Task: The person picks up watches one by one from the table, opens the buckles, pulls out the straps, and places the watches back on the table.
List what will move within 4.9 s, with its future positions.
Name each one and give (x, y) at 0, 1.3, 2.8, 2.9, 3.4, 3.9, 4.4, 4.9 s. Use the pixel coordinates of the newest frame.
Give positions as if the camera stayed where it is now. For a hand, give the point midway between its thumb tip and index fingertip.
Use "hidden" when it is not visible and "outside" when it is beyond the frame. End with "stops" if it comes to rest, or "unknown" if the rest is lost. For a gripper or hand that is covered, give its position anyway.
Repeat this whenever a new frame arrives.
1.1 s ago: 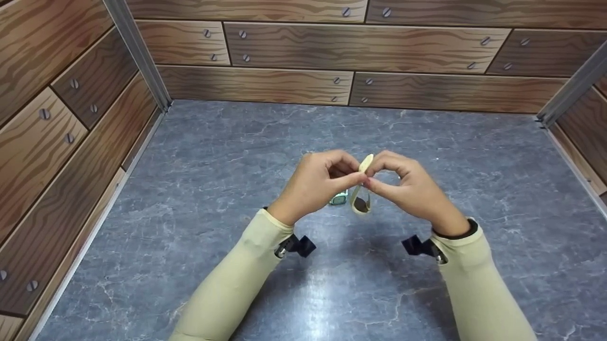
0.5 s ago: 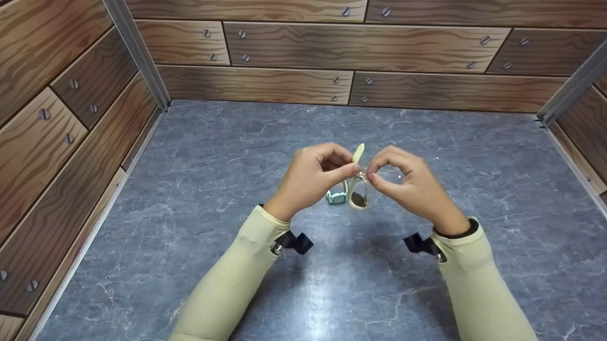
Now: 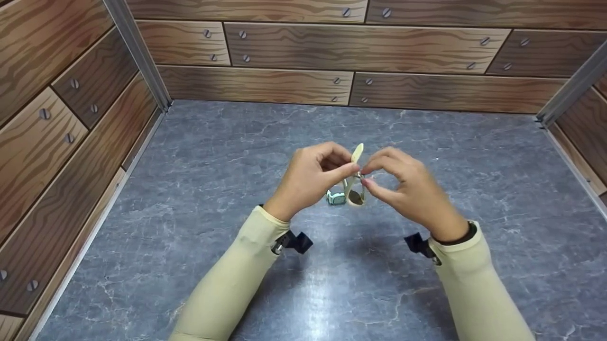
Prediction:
pale yellow wristwatch: (355, 186) (363, 184) (363, 184) (364, 184) (363, 185) (363, 184) (365, 178) (370, 182)
left hand: (364, 171) (369, 181) (369, 183) (369, 185) (373, 179) (368, 181) (363, 167) (366, 169)
right hand: (370, 183) (375, 180) (378, 174) (381, 173) (379, 173) (388, 165) (394, 155) (396, 158)

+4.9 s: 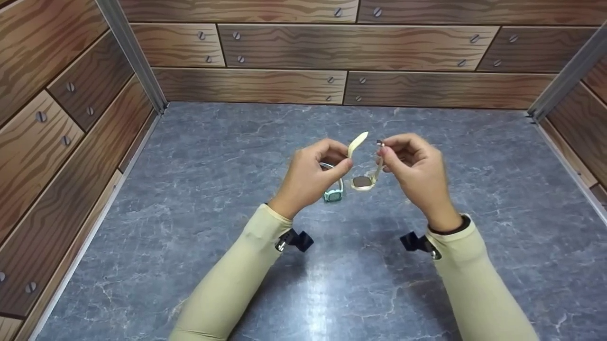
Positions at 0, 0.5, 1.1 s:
pale yellow wristwatch: (363, 177) (366, 184) (362, 190)
left hand: (359, 165) (364, 171) (360, 180)
right hand: (389, 153) (387, 162) (377, 172)

